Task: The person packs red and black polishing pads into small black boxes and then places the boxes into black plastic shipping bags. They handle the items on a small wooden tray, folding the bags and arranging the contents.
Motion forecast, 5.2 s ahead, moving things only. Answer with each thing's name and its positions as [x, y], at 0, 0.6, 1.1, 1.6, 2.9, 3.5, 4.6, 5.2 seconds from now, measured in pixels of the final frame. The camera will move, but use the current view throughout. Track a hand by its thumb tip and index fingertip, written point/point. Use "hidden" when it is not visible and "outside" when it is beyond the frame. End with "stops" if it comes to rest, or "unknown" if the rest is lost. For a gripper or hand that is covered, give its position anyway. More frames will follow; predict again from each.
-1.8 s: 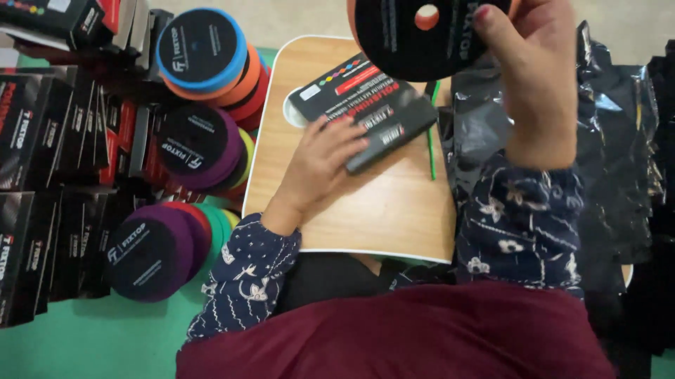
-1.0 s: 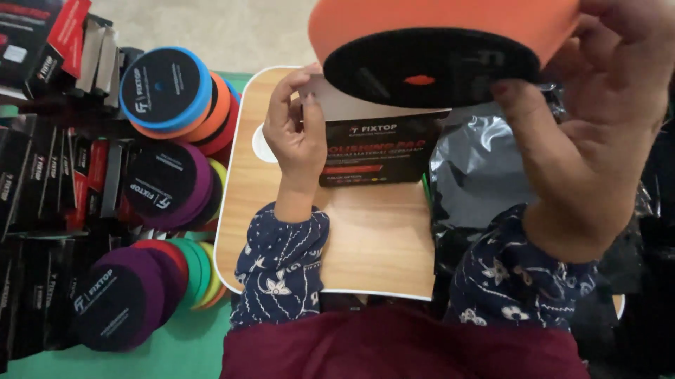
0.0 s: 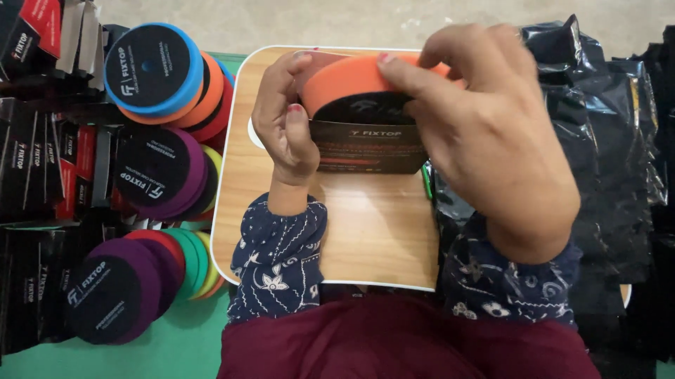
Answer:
orange polishing pad with black backing: [374, 97] [363, 108] hidden hidden hidden hidden hidden hidden
black and red polishing pad box: [367, 142] [365, 135] [360, 128] [361, 129] [358, 131] [328, 138] [322, 150] [322, 150]
black plastic bag: [459, 200] [459, 200] [459, 200] [459, 200] [459, 200] [459, 200] [507, 213] [479, 292]
left hand: [295, 103]/[307, 63] [286, 91]/[282, 96] [294, 94]/[302, 83] [293, 91]/[301, 84] [314, 101]/[276, 65] [248, 194]/[219, 174] [241, 221]/[232, 208] [372, 207]/[357, 175]
right hand: [431, 87]/[392, 67] [434, 80]/[423, 63] [421, 99]/[422, 81] [425, 86]/[428, 84] [413, 88]/[412, 84] [370, 95]/[375, 97] [565, 109]/[557, 87] [497, 122]/[502, 106]

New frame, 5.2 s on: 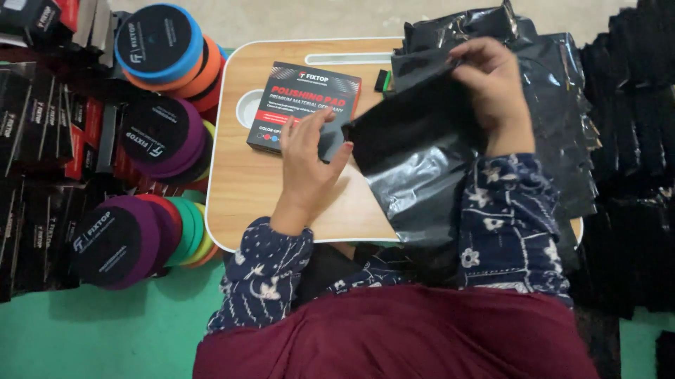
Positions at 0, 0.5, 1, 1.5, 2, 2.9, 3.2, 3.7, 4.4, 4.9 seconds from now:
black and red polishing pad box: [306, 107] [306, 107] [306, 107] [306, 107] [306, 107] [306, 107] [351, 97] [445, 74] [482, 102] [461, 114]
black plastic bag: [422, 168] [430, 161] [425, 154] [421, 150] [409, 146] [313, 161] [313, 156] [338, 152] [290, 133] [289, 113]
left hand: [347, 143]/[333, 117] [342, 142]/[333, 132] [334, 140]/[332, 136] [329, 139]/[330, 139] [306, 135]/[319, 130] [302, 166]/[284, 134] [303, 167]/[284, 132] [297, 146]/[280, 114] [353, 183]/[347, 178] [350, 153]/[342, 150]
right hand: [452, 74]/[454, 57] [428, 87]/[431, 70] [434, 76]/[430, 72] [440, 69]/[439, 69] [429, 66]/[429, 53] [350, 85]/[347, 79] [352, 82]/[351, 82] [499, 70]/[503, 47] [512, 135]/[528, 106] [369, 149]/[369, 142]

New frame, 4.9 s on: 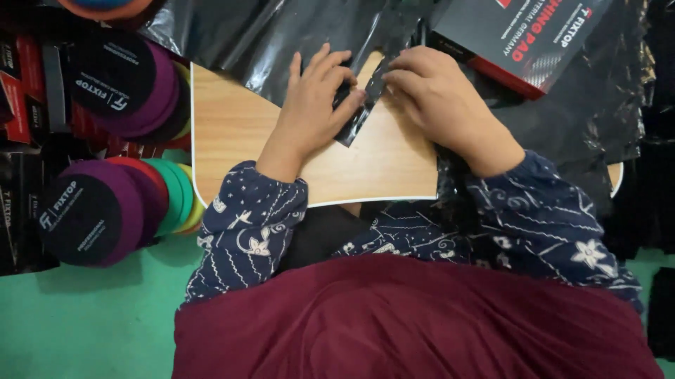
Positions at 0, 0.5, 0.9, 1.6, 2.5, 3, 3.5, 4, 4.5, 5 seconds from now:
black and red polishing pad box: [522, 29] [522, 29] [522, 29] [522, 29] [522, 29] [522, 29] [522, 29] [519, 43] [502, 40] [530, 83]
black plastic bag: [295, 37] [288, 34] [295, 40] [298, 39] [299, 42] [298, 36] [305, 49] [310, 47] [313, 48] [305, 52]
left hand: [362, 96]/[351, 92] [350, 83]/[345, 84] [350, 85]/[349, 87] [337, 72]/[343, 63] [352, 107]/[367, 88] [355, 99]/[351, 82] [340, 133]/[346, 109] [329, 135]/[338, 110] [329, 132]/[339, 110] [328, 137]/[341, 103]
right hand: [388, 90]/[387, 80] [391, 76]/[388, 63] [388, 74]/[383, 79] [381, 98]/[388, 94] [355, 142]/[362, 104] [354, 147]/[353, 91] [356, 144]/[360, 95] [525, 29]/[564, 33] [542, 31]/[599, 1] [603, 88]/[637, 27]

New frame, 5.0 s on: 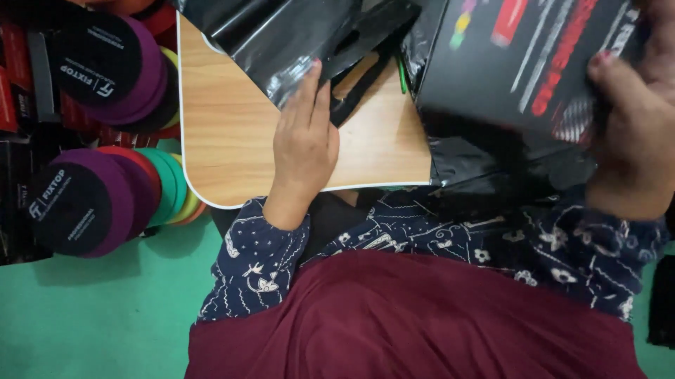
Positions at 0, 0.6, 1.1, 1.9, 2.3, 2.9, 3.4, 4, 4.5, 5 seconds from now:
black and red polishing pad box: [522, 58] [409, 120] [413, 76] [421, 59] [418, 62] [437, 77] [423, 113] [429, 133] [427, 138] [431, 140]
black plastic bag: [290, 32] [292, 31] [278, 36] [281, 51] [286, 56] [287, 56] [277, 49] [290, 70] [284, 71] [287, 51]
left hand: [317, 121]/[329, 85] [323, 125]/[333, 89] [315, 127]/[339, 91] [351, 119]/[371, 83] [360, 126]/[381, 85] [401, 97]/[365, 65] [367, 64]/[344, 74] [384, 80]/[372, 94] [383, 86]/[371, 98] [380, 87]/[369, 104]
right hand: [599, 64]/outside [458, 123]/[455, 74] [464, 84]/[478, 34] [465, 68]/[489, 19] [460, 71]/[482, 25] [442, 112]/[460, 60] [427, 150]/[438, 87] [456, 164]/[438, 117] [446, 162]/[440, 113] [444, 160]/[441, 112]

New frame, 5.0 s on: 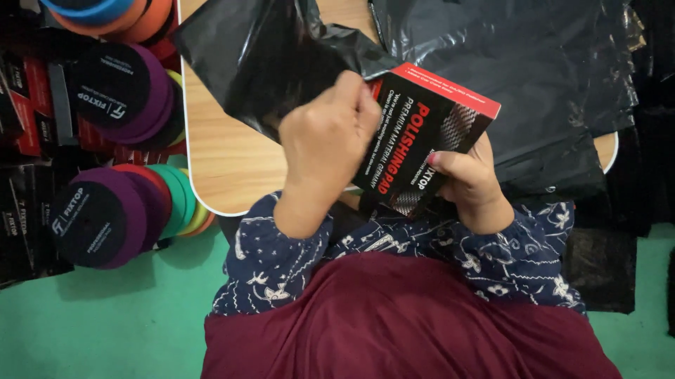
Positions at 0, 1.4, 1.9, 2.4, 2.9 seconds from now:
black and red polishing pad box: [417, 137] [353, 95] stops
black plastic bag: [274, 63] [278, 69] [280, 71] [281, 71] [293, 85]
left hand: [363, 90]/[353, 107] [304, 148]/[289, 144] [300, 150]/[296, 155] [296, 152]/[294, 157] [339, 175]/[327, 186]
right hand: [431, 156]/[426, 110] [392, 78]/[390, 76] [389, 74]/[389, 81] [394, 73]/[392, 76] [391, 75]/[391, 68]

